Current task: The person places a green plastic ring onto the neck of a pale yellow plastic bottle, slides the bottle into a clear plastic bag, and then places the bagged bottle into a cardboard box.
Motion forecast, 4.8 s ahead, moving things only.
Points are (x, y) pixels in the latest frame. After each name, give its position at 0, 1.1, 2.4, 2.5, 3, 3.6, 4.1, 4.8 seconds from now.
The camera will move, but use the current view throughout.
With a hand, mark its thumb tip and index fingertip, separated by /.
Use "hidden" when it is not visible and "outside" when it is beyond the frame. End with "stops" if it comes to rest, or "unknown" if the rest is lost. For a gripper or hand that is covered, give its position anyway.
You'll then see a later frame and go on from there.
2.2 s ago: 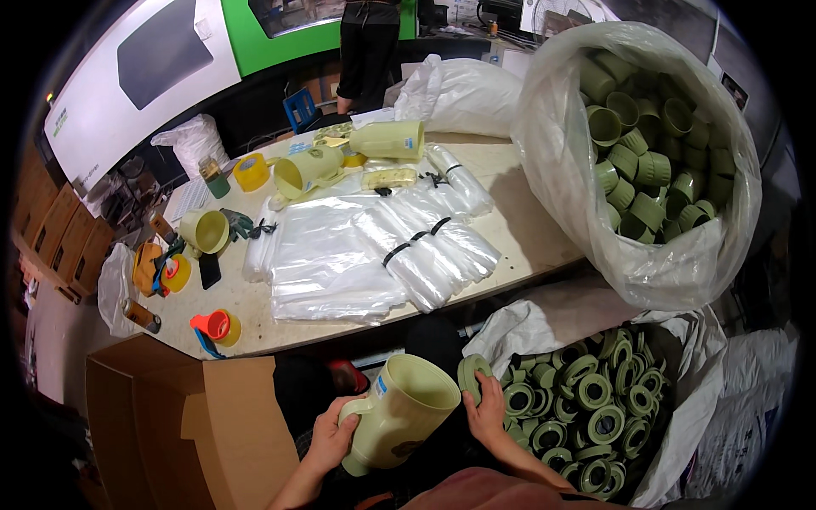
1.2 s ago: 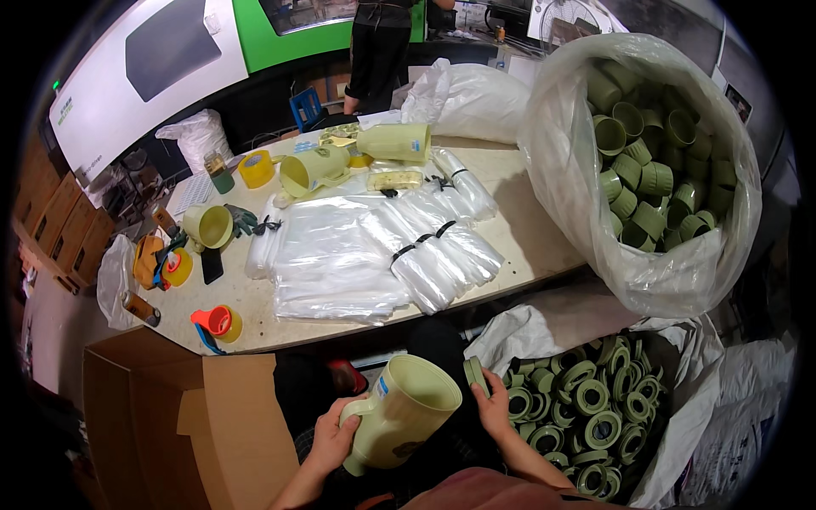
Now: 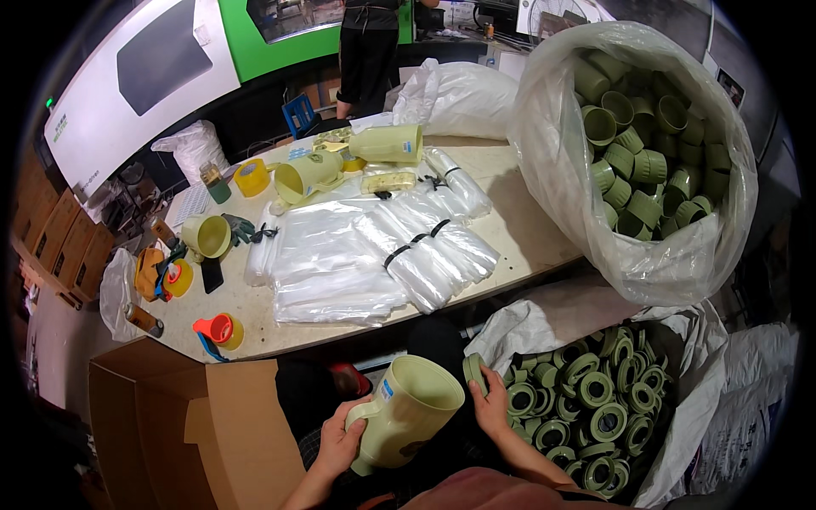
pale yellow plastic bottle with handle: (405, 413) (410, 412) (413, 406) (416, 412) (417, 424) (420, 414) (442, 407) (423, 422)
green plastic ring: (476, 375) (477, 374) (499, 335) (471, 335) (445, 387) (455, 368) (478, 369) (474, 381)
left hand: (364, 418)/(368, 400) (368, 418)/(372, 400) (368, 422)/(370, 401) (368, 422)/(372, 402) (366, 430)/(368, 410) (407, 445)/(390, 410) (400, 424)/(401, 411) (332, 358)/(336, 355)
right hand: (472, 382)/(481, 366) (473, 381)/(482, 366) (504, 348)/(503, 334) (471, 366)/(472, 336) (437, 434)/(424, 394) (432, 390)/(437, 358) (450, 349)/(437, 334) (427, 343)/(425, 357)

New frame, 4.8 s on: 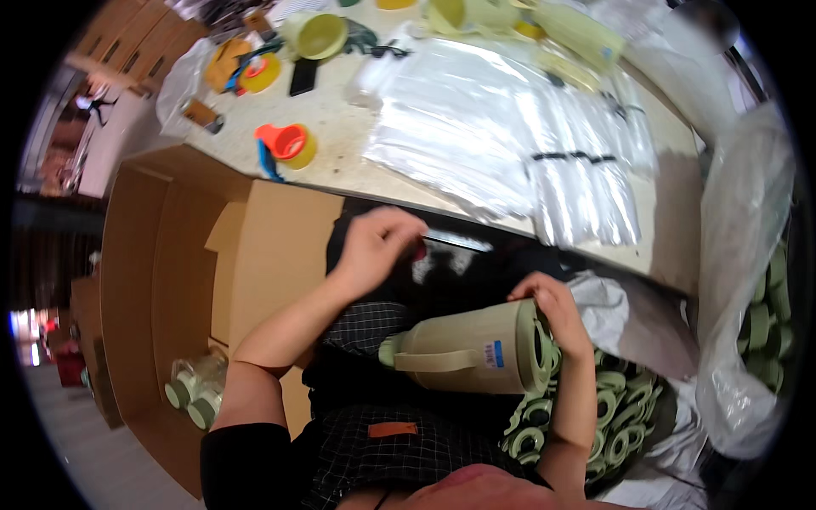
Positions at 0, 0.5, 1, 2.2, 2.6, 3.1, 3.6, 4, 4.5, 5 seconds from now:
pale yellow plastic bottle with handle: (465, 348) (475, 343) (476, 335) (468, 350) (452, 298) (225, 260) (265, 364) (241, 371) hidden hidden
green plastic ring: (541, 347) (543, 333) (545, 309) (525, 319) (477, 254) (192, 184) hidden hidden hidden hidden
clear plastic bag: hidden (486, 132) (516, 175) (554, 243) (485, 232) (181, 274) (260, 357) (238, 361) hidden hidden
left hand: (421, 232)/(427, 230) (507, 123)/(501, 99) (551, 184)/(550, 192) (461, 363)/(458, 302) (391, 335)/(381, 310) (206, 300)/(198, 284) (247, 369)/(245, 361) (230, 362)/(224, 360) (308, 150)/(309, 121) (313, 64)/(312, 58)
right hand: (538, 290)/(521, 295) (559, 258)/(529, 276) (551, 229)/(540, 213) (554, 326)/(556, 312) (472, 339)/(477, 315) (321, 406)/(284, 346) (358, 364)/(352, 329) (349, 358)/(343, 333) (417, 227)/(413, 213) (421, 263)/(416, 250)

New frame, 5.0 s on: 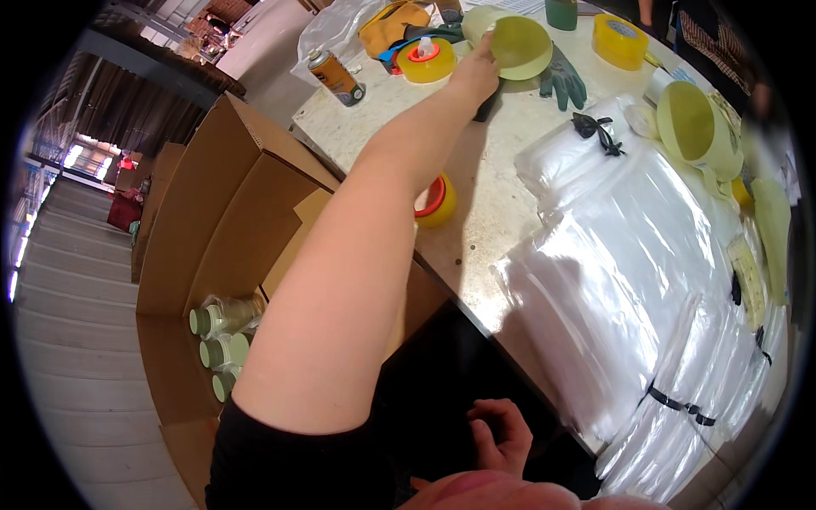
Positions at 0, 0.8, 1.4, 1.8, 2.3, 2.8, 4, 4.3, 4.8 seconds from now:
pale yellow plastic bottle with handle: (510, 42) (417, 472) (503, 468) outside (494, 472) (502, 464) outside outside outside
green plastic cap: hidden hidden hidden outside outside outside (397, 493) (385, 488) (387, 485)
left hand: (478, 84)/(480, 75) (385, 443)/(413, 422) (442, 411)/(460, 416) (446, 449)/(459, 461) (404, 493)/(405, 487) (439, 410)/(486, 431) (477, 509)/(498, 489) (459, 502)/(477, 481) (467, 504)/(487, 480)

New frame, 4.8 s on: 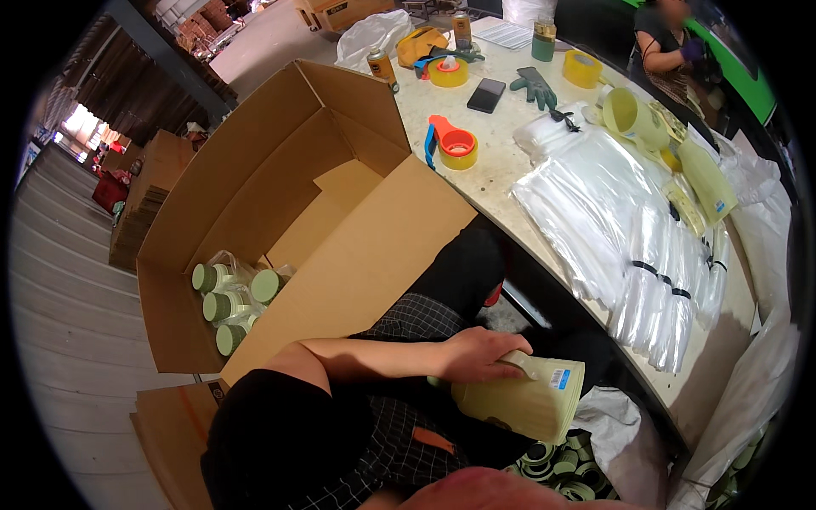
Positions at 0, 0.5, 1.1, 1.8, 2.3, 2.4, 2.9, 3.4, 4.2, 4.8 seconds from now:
pale yellow plastic bottle with handle: (519, 395) (504, 378) (525, 384) (503, 386) (503, 385) (521, 387) (513, 383) (516, 361) (522, 375) (508, 361)
green plastic cap: (436, 380) hidden hidden hidden hidden hidden (440, 372) (448, 348) (456, 356) (392, 345)
green plastic ring: hidden (586, 414) (599, 421) (557, 403) (554, 400) (573, 388) (564, 395) (578, 370) (577, 391) (543, 353)
clear plastic bag: hidden hidden hidden hidden hidden hidden hidden (553, 216) (592, 290) (545, 307)
left hand: (518, 371)/(526, 351) (500, 353)/(507, 342) (497, 356)/(515, 343) (495, 360)/(505, 349) (479, 368)/(501, 343) (482, 394)/(507, 359) (492, 351)/(500, 349) (585, 200)/(581, 199) (569, 313)/(573, 309) (488, 344)/(500, 314)
right hand: (489, 468)/(506, 462) (586, 425)/(597, 422) (610, 432)/(613, 417) (529, 430)/(561, 397) (526, 424)/(559, 393) (566, 396)/(583, 377) (567, 396)/(572, 375) (579, 332)/(570, 321) (629, 369)/(629, 379) (522, 391)/(529, 382)

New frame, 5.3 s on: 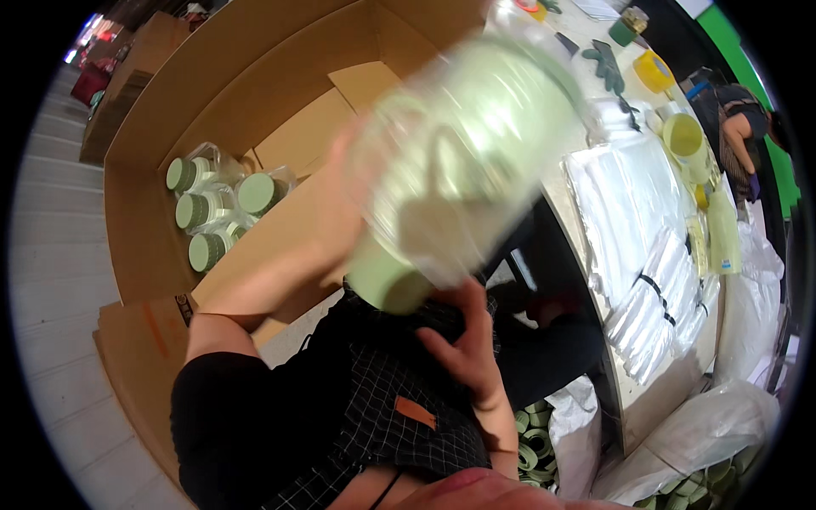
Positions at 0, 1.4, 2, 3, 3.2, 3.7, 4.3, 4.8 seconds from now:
pale yellow plastic bottle with handle: (459, 166) hidden hidden hidden hidden (310, 168) stops
green plastic cap: (386, 278) hidden hidden hidden hidden (305, 168) stops
clear plastic bag: (465, 150) hidden hidden hidden hidden hidden (320, 159) (320, 159)
pale yellow plastic bottle with handle: (686, 143) (686, 143) (633, 187) (520, 315) (525, 314) (527, 302) (567, 313) (580, 317)
green plastic cap: hidden hidden hidden hidden hidden (465, 385) (520, 404) (597, 383)
left hand: (383, 165)/(377, 122) (660, 162)/(677, 144) (627, 118)/(626, 110) (511, 274)/(515, 260) (518, 275)/(520, 262) (513, 254)/(520, 243) (531, 252)/(542, 255) (544, 325)/(544, 313)
right hand: (422, 329)/(442, 278) (518, 231)/(524, 225) (603, 286)/(606, 278) (454, 373)/(467, 387) (454, 372)/(469, 381) (462, 382)/(472, 389) (531, 407)/(534, 408) (612, 394)/(613, 363)

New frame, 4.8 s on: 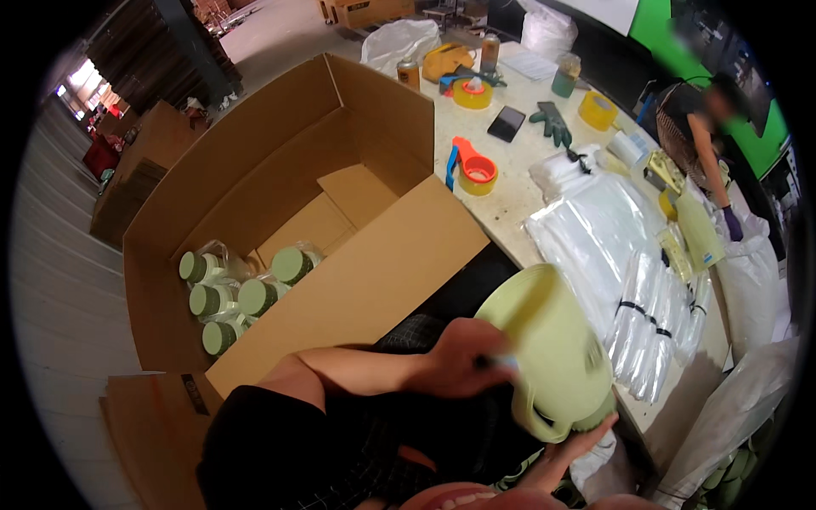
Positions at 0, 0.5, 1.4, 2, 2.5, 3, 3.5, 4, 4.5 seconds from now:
pale yellow plastic bottle with handle: (551, 354) (544, 367) (539, 374) (572, 339) (536, 417) (560, 415) (532, 389) (522, 397) (526, 401)
green plastic cap: (594, 413) (495, 395) (555, 436) (526, 400) (464, 411) (485, 402) (450, 390) hidden hidden
green plastic ring: hidden hidden hidden hidden outside (540, 477) (552, 431) (567, 414) (573, 409)
left hand: (509, 366)/(507, 356) (521, 373)/(518, 365) (498, 286)/(501, 299) (508, 294)/(516, 287) (521, 372)/(526, 356) (533, 387)/(544, 372) (498, 370)/(519, 350) (499, 384)/(521, 369) (488, 415)/(513, 388)
right hand: (611, 417)/(607, 390) (532, 399)/(517, 379) (541, 447)/(571, 426) (542, 411)/(543, 388) outside (542, 486)/(550, 479) (549, 441)/(558, 434) (536, 446)/(566, 413) (559, 419)/(574, 402)

